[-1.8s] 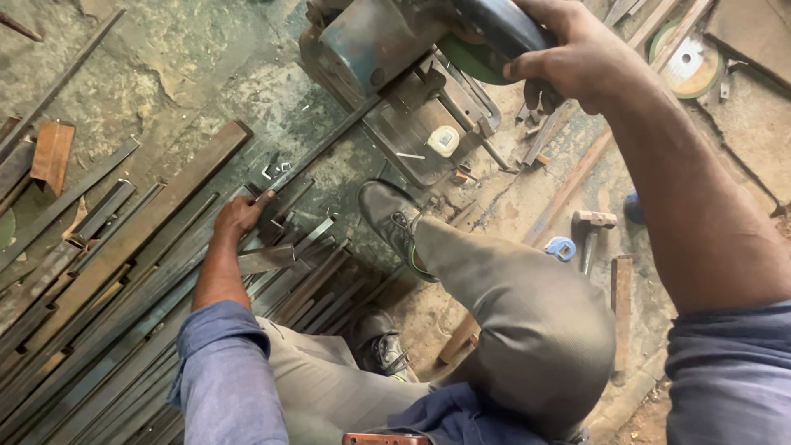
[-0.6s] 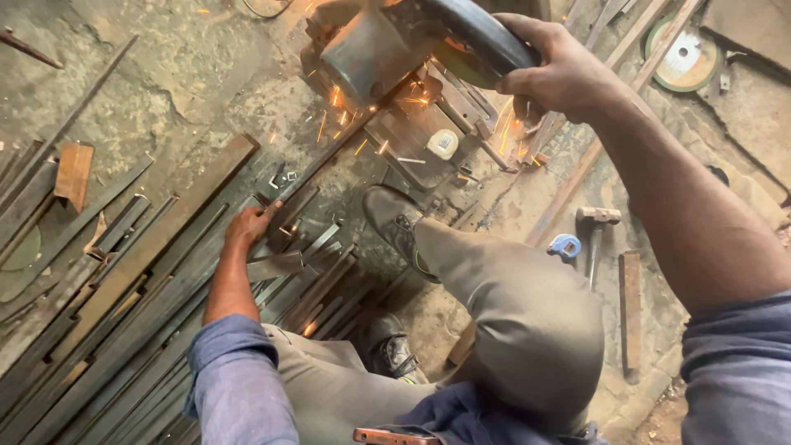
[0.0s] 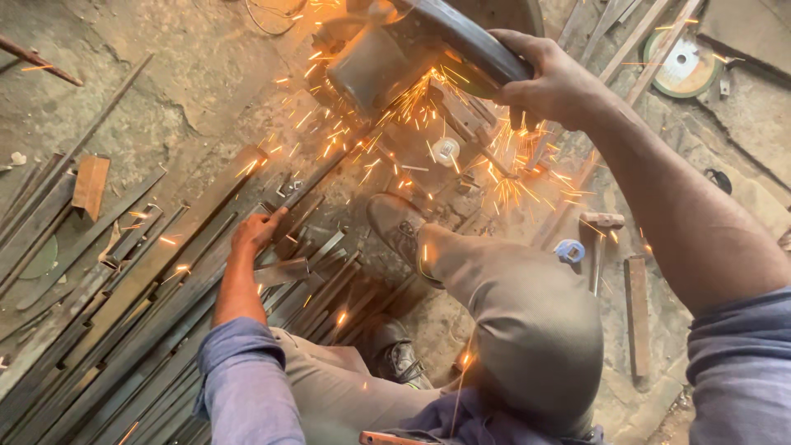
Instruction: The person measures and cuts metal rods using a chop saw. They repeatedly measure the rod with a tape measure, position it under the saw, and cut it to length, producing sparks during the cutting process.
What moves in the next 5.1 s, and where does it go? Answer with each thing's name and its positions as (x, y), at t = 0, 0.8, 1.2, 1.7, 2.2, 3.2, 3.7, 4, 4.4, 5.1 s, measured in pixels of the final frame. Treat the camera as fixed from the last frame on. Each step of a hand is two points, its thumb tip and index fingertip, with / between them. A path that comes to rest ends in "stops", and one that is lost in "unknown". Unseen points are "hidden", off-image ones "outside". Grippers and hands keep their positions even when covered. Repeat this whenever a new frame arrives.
chop saw with green cutting disc: (414, 49) (418, 46) (428, 34) (436, 12) outside stops
long square metal rod: (311, 183) (310, 185) (309, 185) (317, 177) (318, 165) (323, 156) (302, 179) (308, 174) (352, 126) (346, 141)
left hand: (292, 204)/(278, 224) (293, 203)/(277, 216) (295, 202)/(281, 214) (299, 197)/(281, 203) (293, 191)/(274, 197) (290, 201)/(268, 194) (221, 243)/(215, 253) (240, 238)/(234, 240) (327, 162)/(309, 149) (262, 218)/(256, 208)
right hand: (499, 99)/(482, 32) (501, 116)/(486, 48) (506, 119)/(492, 53) (503, 77)/(512, 38) unknown

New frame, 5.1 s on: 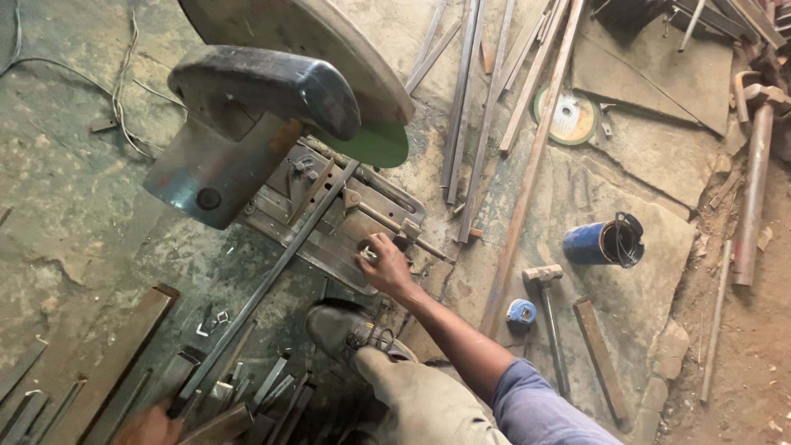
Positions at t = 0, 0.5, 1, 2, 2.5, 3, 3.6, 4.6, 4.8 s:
long square metal rod: (272, 278) (282, 258) (284, 257) (284, 257) (284, 257) (284, 257) (312, 219) (301, 240) (300, 237)
white tape measure: (370, 252) (371, 248) (331, 284) (236, 340) (120, 417) (237, 308) (274, 273) (266, 286) (268, 281)
left hand: (185, 405)/(176, 392) (256, 307)/(239, 291) (329, 322)/(306, 276) (257, 338)/(238, 319) (136, 409)/(128, 406) (245, 302)/(235, 304) (284, 267)/(272, 272) (275, 278)/(265, 284) (275, 275)/(265, 283)
right hand: (359, 256)/(362, 245) (377, 267)/(367, 232) (324, 296)/(328, 271) (372, 247)/(378, 246) (484, 114)/(476, 112) (379, 155)/(377, 157) (361, 159)/(363, 160) (385, 123)/(375, 126) (383, 120)/(375, 118)

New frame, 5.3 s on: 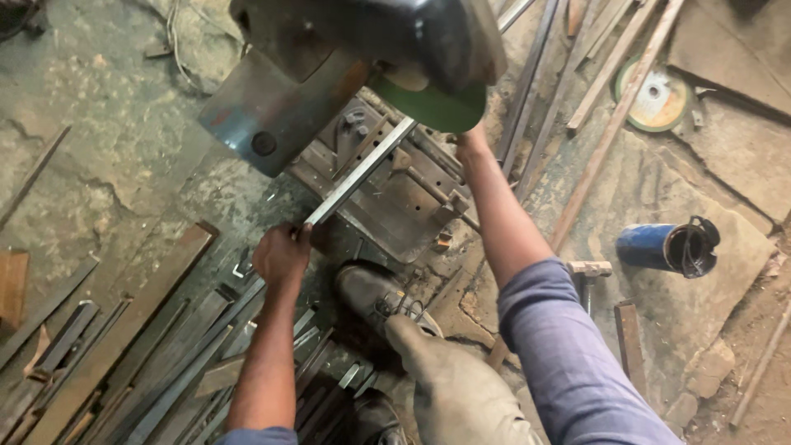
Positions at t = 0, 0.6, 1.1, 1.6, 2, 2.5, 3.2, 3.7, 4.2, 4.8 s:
long square metal rod: (336, 201) (294, 249) stops
white tape measure: (298, 232) (286, 241) (284, 248) (270, 265) (234, 304) (231, 302) (236, 296) (231, 299) (276, 296) (349, 254)
white chalk stick: hidden (442, 207) (385, 198) (393, 200) (372, 195) (357, 189) (381, 196) (396, 200) (393, 206) (389, 213)
left hand: (310, 226)/(297, 233) (302, 235)/(284, 235) (308, 242)/(286, 236) (291, 265)/(272, 258) (266, 293)/(243, 290) (258, 286)/(236, 289) (258, 285)/(236, 289) (265, 283)/(235, 281) (307, 286)/(285, 279) (360, 253)/(330, 246)
right hand: (451, 88)/(446, 87) (461, 182)/(455, 170) (381, 201)/(372, 191) (386, 201)/(381, 195) (363, 198)/(354, 193) (343, 195)/(336, 189) (360, 192)/(357, 187) (374, 208)/(369, 193) (397, 175)/(376, 180) (367, 237)/(341, 249)

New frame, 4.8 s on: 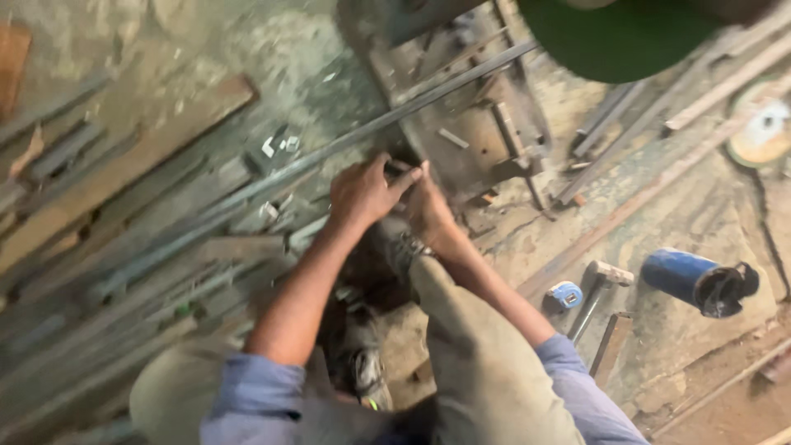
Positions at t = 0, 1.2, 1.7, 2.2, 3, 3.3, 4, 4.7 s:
chop saw with green cutting disc: (581, 25) hidden hidden (509, 40) (497, 87) (492, 90) (494, 85) (488, 80)
long square metal rod: (340, 145) (350, 159) (329, 172) (339, 172) (331, 184) (331, 186) (330, 193) (328, 195)
white tape measure: (398, 173) (455, 253) stops
left hand: (415, 176)/(382, 156) (254, 207)/(248, 206) (295, 199)/(273, 184) (312, 191)/(287, 178) stops

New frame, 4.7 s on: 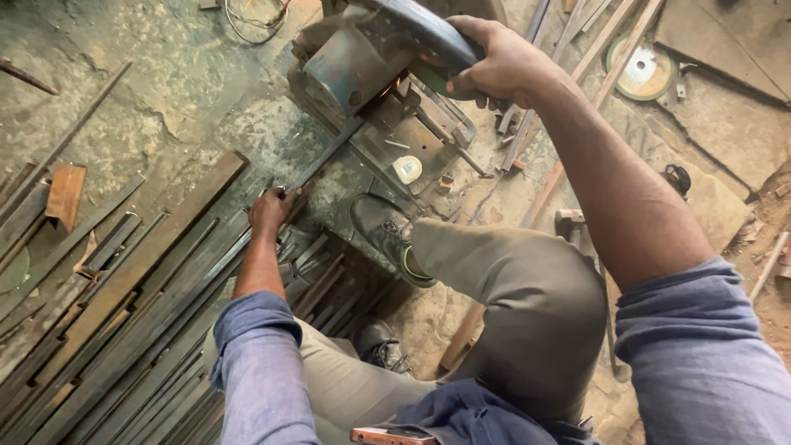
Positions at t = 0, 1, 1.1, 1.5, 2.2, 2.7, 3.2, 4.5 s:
chop saw with green cutting disc: (389, 49) (393, 47) (396, 47) (398, 46) (390, 35) (402, 31) hidden outside
left hand: (305, 185)/(285, 187) (304, 182)/(283, 193) (304, 183)/(284, 192) (301, 179)/(281, 188) (300, 176)/(276, 175) (306, 174)/(283, 161) (291, 387)/(254, 394) (425, 424)/(386, 388)
right hand: (454, 91)/(447, 18) (462, 100)/(447, 31) (465, 102)/(450, 33) (464, 108)/(454, 37) (456, 111)/(445, 45) (435, 60)/(467, 28) unknown

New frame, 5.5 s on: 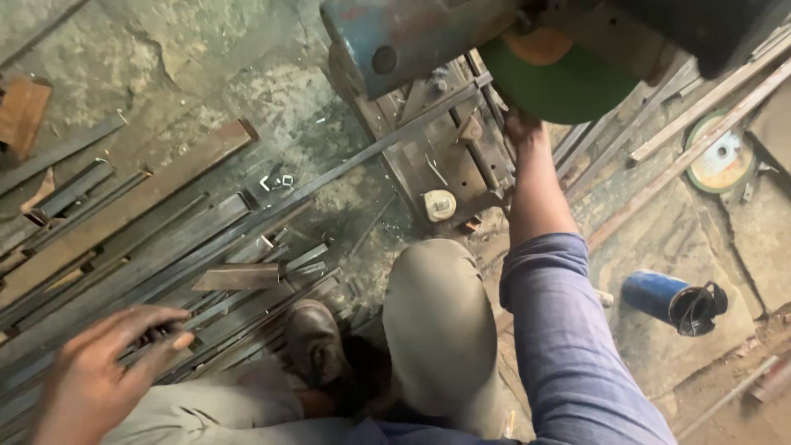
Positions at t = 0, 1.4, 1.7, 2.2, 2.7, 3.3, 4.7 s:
long square metal rod: (321, 179) (290, 200) (301, 193) (364, 166) (427, 215) (456, 340) (456, 340)
white tape measure: (439, 205) (439, 205) (439, 205) (412, 206) (385, 200) (350, 207) (262, 178)
left hand: (183, 340)/(171, 316) (178, 252)/(178, 250) (174, 258)/(171, 257) (279, 193)/(269, 175) (335, 212)/(336, 171) (363, 216)/(359, 168) (273, 172)/(261, 165)
right hand: (541, 72)/(522, 62) (435, 166)/(439, 161) (437, 171)/(436, 160) (409, 193)/(413, 178) (368, 189)/(396, 170) (339, 177)/(334, 165) (522, 188)/(534, 168)

